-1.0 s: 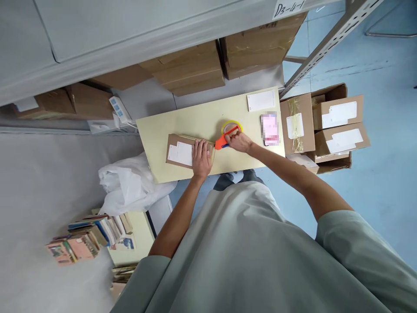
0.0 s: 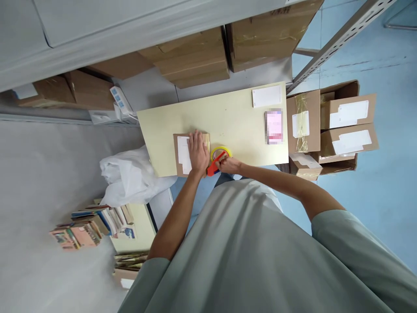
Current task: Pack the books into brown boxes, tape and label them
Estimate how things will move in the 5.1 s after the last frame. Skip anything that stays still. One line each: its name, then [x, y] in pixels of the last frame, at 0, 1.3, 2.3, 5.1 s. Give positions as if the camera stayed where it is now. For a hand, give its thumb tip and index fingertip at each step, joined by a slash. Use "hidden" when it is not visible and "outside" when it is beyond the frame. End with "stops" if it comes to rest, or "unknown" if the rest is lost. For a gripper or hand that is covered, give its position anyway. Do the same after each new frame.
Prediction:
small brown cardboard box: [191, 154] [199, 149] [199, 149] [193, 160]
orange and blue tape dispenser: [218, 161] [233, 114] [240, 122] [215, 116]
left hand: [204, 142]/[201, 131] [209, 127]/[185, 128] [219, 158]/[220, 142] [214, 154]/[211, 137]
right hand: [223, 163]/[220, 164] [231, 123]/[233, 114] [245, 126]/[241, 123] [211, 127]/[215, 124]

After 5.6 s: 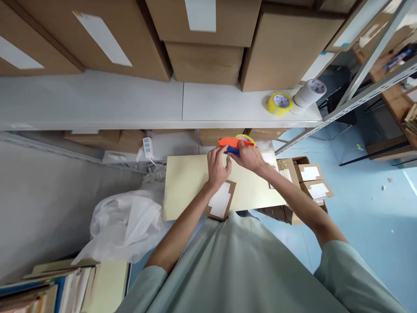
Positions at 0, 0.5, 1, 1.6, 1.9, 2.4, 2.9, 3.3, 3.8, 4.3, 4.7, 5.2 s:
small brown cardboard box: [221, 200] [221, 200] [220, 197] [231, 186] [234, 189] [233, 188] [227, 191] [214, 193] [214, 192] [237, 180] stops
orange and blue tape dispenser: [235, 145] [228, 106] stops
left hand: [227, 156]/[227, 146] [214, 130]/[216, 117] [216, 179]/[215, 181] [222, 185]/[218, 187] [223, 189]/[219, 191] [226, 190]/[219, 192] [215, 190]/[212, 191] [203, 200]/[204, 194] [206, 191]/[197, 202] [222, 185]/[220, 192] [219, 194]/[221, 193] [256, 166]/[257, 164]
right hand: [229, 153]/[238, 144] [226, 111]/[231, 100] [238, 181]/[237, 186] [251, 192]/[242, 190] [252, 186]/[245, 190] [236, 184]/[244, 186] [238, 186]/[237, 188] [230, 184]/[232, 193] [225, 188]/[232, 195] [253, 181]/[251, 182] [254, 192]/[252, 188] [276, 162]/[273, 163]

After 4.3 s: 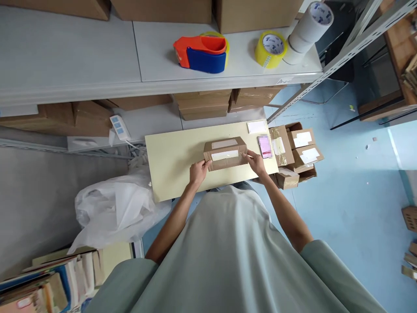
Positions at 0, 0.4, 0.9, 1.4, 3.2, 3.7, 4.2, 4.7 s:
white shipping label: [257, 127] [257, 127] [257, 127] [253, 126] [242, 124] [238, 125] [238, 126] [235, 124]
left hand: [210, 160]/[209, 168] [209, 170]/[211, 168] [245, 136]/[246, 134] [246, 131]/[247, 128] [236, 119]/[234, 124] [233, 119]/[232, 124] [231, 122]/[231, 126] [228, 121]/[229, 125]
right hand: [243, 153]/[241, 154] [245, 164]/[243, 160] [267, 130]/[264, 132] [262, 127]/[259, 129] [252, 121]/[252, 125] [244, 122]/[247, 127] stops

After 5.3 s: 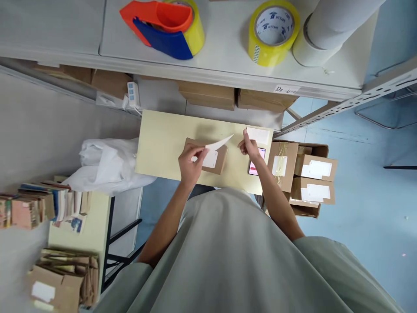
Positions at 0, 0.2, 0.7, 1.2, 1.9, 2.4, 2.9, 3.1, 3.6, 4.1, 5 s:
white shipping label: [219, 143] [227, 159] [248, 155] [243, 159] [236, 163] [222, 189] [196, 170] [164, 180] [133, 177] [141, 165] [179, 167]
label backing paper: hidden hidden hidden hidden hidden hidden hidden hidden [129, 170] [68, 123] hidden
left hand: [208, 148]/[206, 150] [220, 166]/[220, 166] [222, 170]/[224, 169] [222, 174]/[221, 176] [219, 181]/[218, 184] [217, 184]/[216, 188] [187, 184]/[188, 187] [162, 183]/[166, 187] [114, 171]/[118, 172] [81, 139]/[60, 126] [180, 185]/[167, 178]
right hand: [244, 127]/[240, 146] [238, 157]/[233, 170] [250, 172]/[252, 181] [245, 175]/[249, 184] [240, 177]/[246, 186] [218, 188]/[227, 196] [184, 189]/[189, 185] [154, 188]/[165, 186] [135, 180]/[147, 184] [139, 172]/[149, 176] [182, 176]/[187, 179]

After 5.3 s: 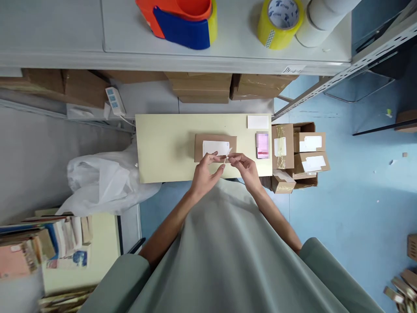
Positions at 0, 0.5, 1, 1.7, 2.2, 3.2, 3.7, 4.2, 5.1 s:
small brown cardboard box: [215, 148] [215, 148] [215, 148] [215, 148] [215, 148] [215, 148] [215, 149] [215, 155] [227, 175]
white shipping label: [227, 156] [224, 160] [221, 162] [216, 153] [217, 150] [216, 148] [216, 149] [215, 156] hidden
left hand: [227, 166]/[219, 162] [212, 162]/[207, 161] [209, 163]/[206, 163] [205, 151]/[203, 153] [204, 147]/[204, 148] [225, 156]/[223, 142] [212, 157]/[208, 141] [206, 169]/[207, 155] [212, 175]/[209, 173]
right hand: [230, 159]/[231, 165] [241, 157]/[240, 159] [235, 162]/[236, 165] [227, 151]/[230, 157] [229, 150]/[229, 153] [215, 157]/[215, 143] [217, 161]/[225, 143] [222, 171]/[228, 157] [244, 180]/[244, 172]

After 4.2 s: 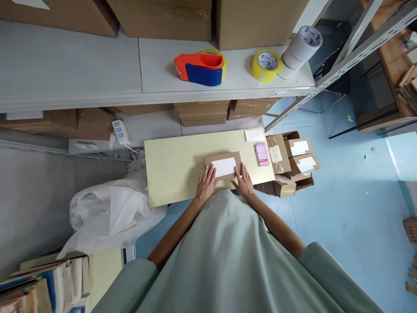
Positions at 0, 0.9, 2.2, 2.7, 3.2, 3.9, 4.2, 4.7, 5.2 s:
small brown cardboard box: [223, 166] [237, 183] [317, 180] [312, 172] [309, 175] [311, 177] [314, 179] [314, 179] hidden
left hand: [217, 180]/[217, 168] [224, 185]/[221, 183] [322, 188]/[318, 186] [316, 179]/[311, 176] [310, 178]/[303, 174] [300, 182]/[294, 179] [275, 199]/[268, 192] [156, 294]/[161, 273] outside
right hand: [232, 180]/[235, 167] [253, 185]/[252, 178] [325, 174]/[324, 174] [321, 167]/[317, 169] [314, 173]/[313, 168] [316, 172]/[315, 170] [289, 180]/[284, 173] [190, 252]/[189, 230] outside

